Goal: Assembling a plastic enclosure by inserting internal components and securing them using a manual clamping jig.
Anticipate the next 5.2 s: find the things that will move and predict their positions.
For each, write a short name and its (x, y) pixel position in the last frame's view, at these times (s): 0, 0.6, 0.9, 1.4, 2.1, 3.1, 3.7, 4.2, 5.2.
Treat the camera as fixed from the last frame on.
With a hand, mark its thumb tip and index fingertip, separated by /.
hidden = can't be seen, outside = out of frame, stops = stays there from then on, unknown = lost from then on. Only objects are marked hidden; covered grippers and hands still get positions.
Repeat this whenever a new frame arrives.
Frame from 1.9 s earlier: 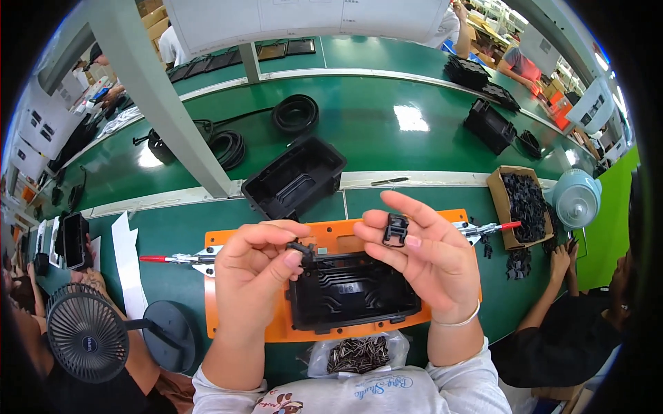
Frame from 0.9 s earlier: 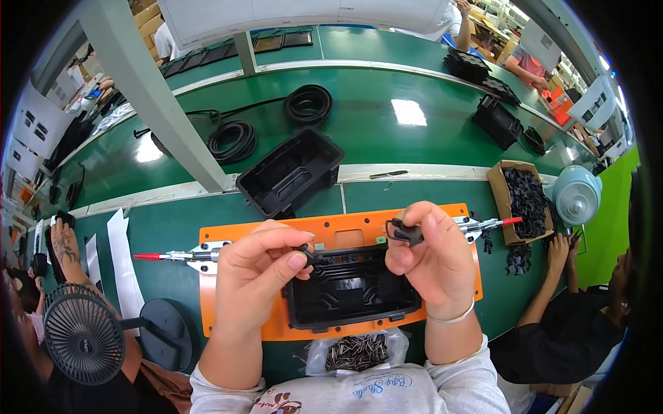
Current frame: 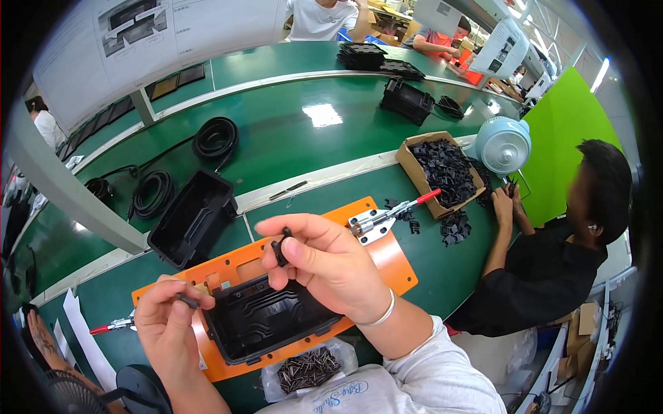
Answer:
small black latch: (187, 300) (195, 290) (191, 287) (202, 281) (217, 286) hidden hidden (212, 282) (212, 282)
left hand: (184, 306)/(181, 286) (196, 295)/(187, 277) (194, 292)/(183, 270) (201, 283)/(208, 269) (210, 279)/(214, 273) (216, 279)/(218, 253) (263, 322)/(260, 281) (294, 351)/(296, 295) (293, 364)/(284, 302)
right hand: (288, 246)/(267, 233) (296, 244)/(292, 235) (287, 248)/(290, 240) (294, 246)/(296, 236) (292, 251)/(293, 240) (282, 257)/(284, 233) (276, 236)/(290, 227) (279, 223)/(294, 218) (441, 209)/(445, 214)

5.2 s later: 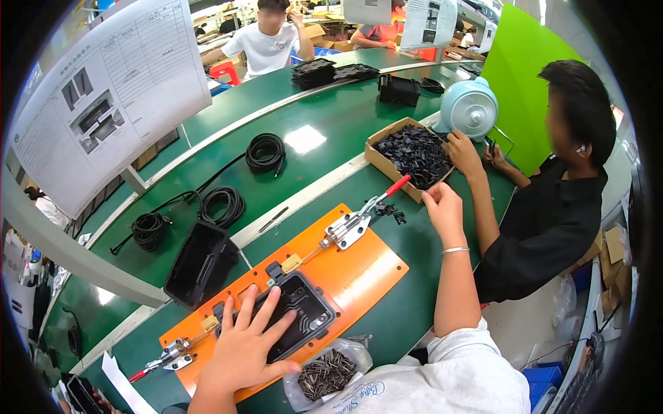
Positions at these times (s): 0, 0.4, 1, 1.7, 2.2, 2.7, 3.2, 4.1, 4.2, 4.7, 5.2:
small metal pin: hidden hidden hidden hidden hidden (268, 352) (295, 268) (297, 267) (296, 267) hidden hidden
left hand: (307, 372)/(289, 319) (304, 374)/(283, 320) (306, 365)/(291, 310) (320, 404)/(315, 375) (294, 392)/(281, 378) (253, 368)/(251, 362) (210, 335)/(203, 333) (207, 329)/(204, 328) (209, 330)/(205, 328) (177, 358)/(171, 357) (102, 382)/(112, 374)
right hand: (419, 193)/(426, 196) (388, 281)/(392, 278) (339, 382)/(337, 377) (336, 379)/(335, 373) (307, 370)/(304, 364) (275, 339)/(273, 334) (303, 260)/(296, 256) (306, 268)/(297, 253) (301, 271)/(297, 254) (247, 332)/(227, 304) (234, 326)/(215, 296)

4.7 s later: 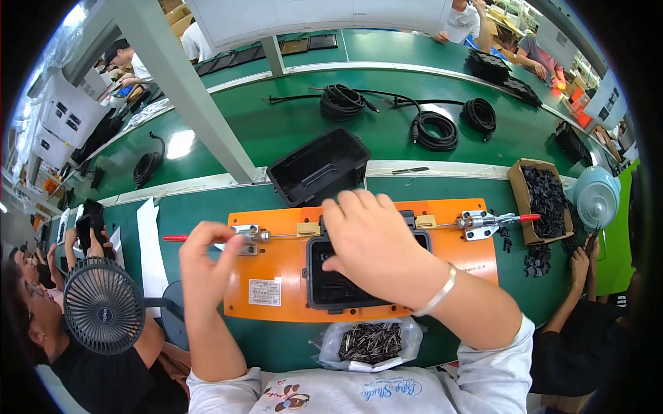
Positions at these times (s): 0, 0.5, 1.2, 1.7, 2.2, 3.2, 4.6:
black plastic enclosure: (352, 282) (352, 282) (352, 282) (352, 282) (352, 282) (365, 269) (376, 109)
red-handled toggle clamp lever: (529, 217) (529, 217) (528, 217) (532, 194) (527, 215) stops
left hand: (239, 243)/(233, 238) (130, 226)/(147, 223) (295, 231)/(277, 227) (291, 232)/(274, 225) (304, 274)/(290, 245) (308, 269)/(298, 221) (354, 281)/(348, 265)
right hand: (336, 258)/(340, 221) (323, 245)/(326, 205) (529, 194)/(539, 188) (536, 193)/(537, 178) (450, 239)/(461, 222) (427, 260)/(441, 210) (418, 117)/(425, 107)

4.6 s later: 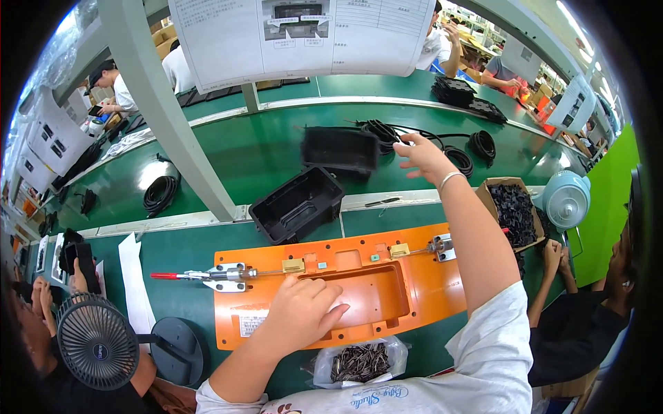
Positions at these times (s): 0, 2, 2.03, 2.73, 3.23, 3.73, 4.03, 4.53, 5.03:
black plastic enclosure: (296, 205) (357, 296) stops
small black latch: hidden hidden hidden hidden (334, 306) (313, 281) (312, 278) (305, 277) (293, 278)
small black latch: hidden hidden hidden (489, 278) (351, 301) (377, 267) (384, 255) (454, 235) (399, 248)
left hand: (344, 308)/(338, 294) (335, 303)/(331, 285) (334, 302)/(330, 285) (327, 297)/(322, 282) (339, 319)/(337, 292) (310, 284)/(309, 263) (308, 284)/(304, 261) (300, 280)/(295, 258) (293, 284)/(286, 265)
right hand: (394, 151)/(400, 140) (503, 275)/(516, 271) (501, 277)/(514, 273) (497, 271)/(487, 259) (360, 290)/(357, 288) (389, 263)/(371, 246) (398, 258)/(382, 244) (471, 235)/(459, 221) (396, 252)/(395, 233)

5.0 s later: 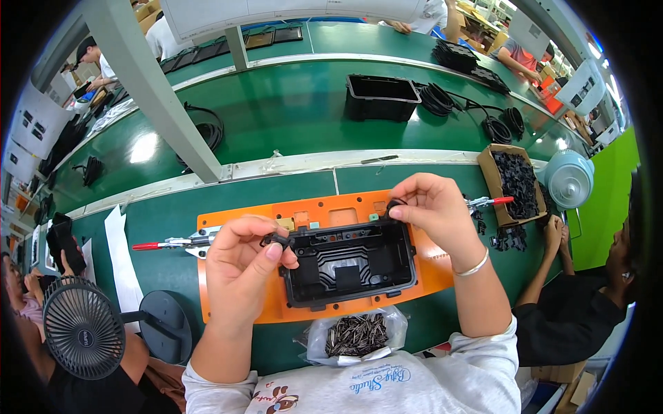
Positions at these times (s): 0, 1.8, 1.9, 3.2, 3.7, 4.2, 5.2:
small black latch: (276, 242) (317, 273) (320, 280) (300, 218) stops
small black latch: (396, 208) (380, 206) stops
left hand: (275, 250)/(268, 228) (304, 276)/(303, 274) (309, 281)/(309, 280) (299, 275)/(273, 263) (300, 277)/(272, 268) (315, 286)/(294, 270) (274, 238)/(272, 232)
right hand: (392, 212)/(391, 192) (348, 254)/(341, 237) (337, 273)/(326, 256) (367, 327)/(363, 322) (364, 345)/(363, 340) (358, 340)/(353, 333) (409, 216)/(406, 202)

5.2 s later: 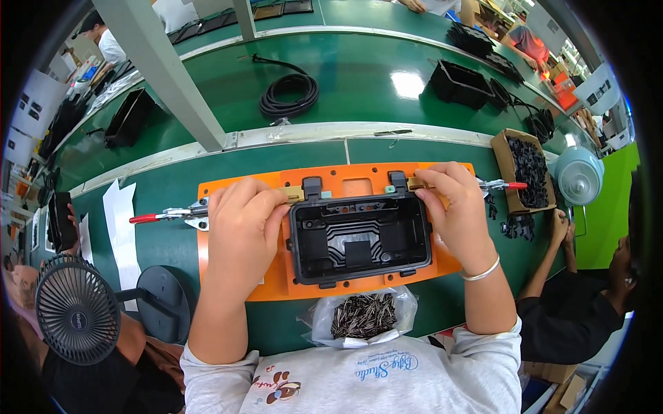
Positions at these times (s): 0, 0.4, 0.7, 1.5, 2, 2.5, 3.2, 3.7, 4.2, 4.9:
red-handled toggle clamp lever: (143, 218) (143, 218) (143, 218) (143, 218) (128, 198) (133, 208) (134, 200) (134, 203) (168, 200) (220, 196)
left hand: (281, 208)/(280, 202) (284, 208)/(288, 198) (285, 207)/(288, 196) (158, 227)/(160, 222) (113, 182)/(133, 193) (117, 192)/(127, 196) (113, 182)/(115, 182) (105, 179)/(105, 178) (261, 189)/(265, 176) (306, 217)/(278, 176)
right hand: (425, 192)/(423, 177) (425, 200)/(424, 180) (403, 211)/(402, 182) (318, 208)/(314, 159) (316, 207)/(313, 155) (314, 208)/(315, 158) (316, 192)/(321, 171) (313, 193)/(319, 180) (310, 193)/(319, 178) (544, 174)/(526, 173)

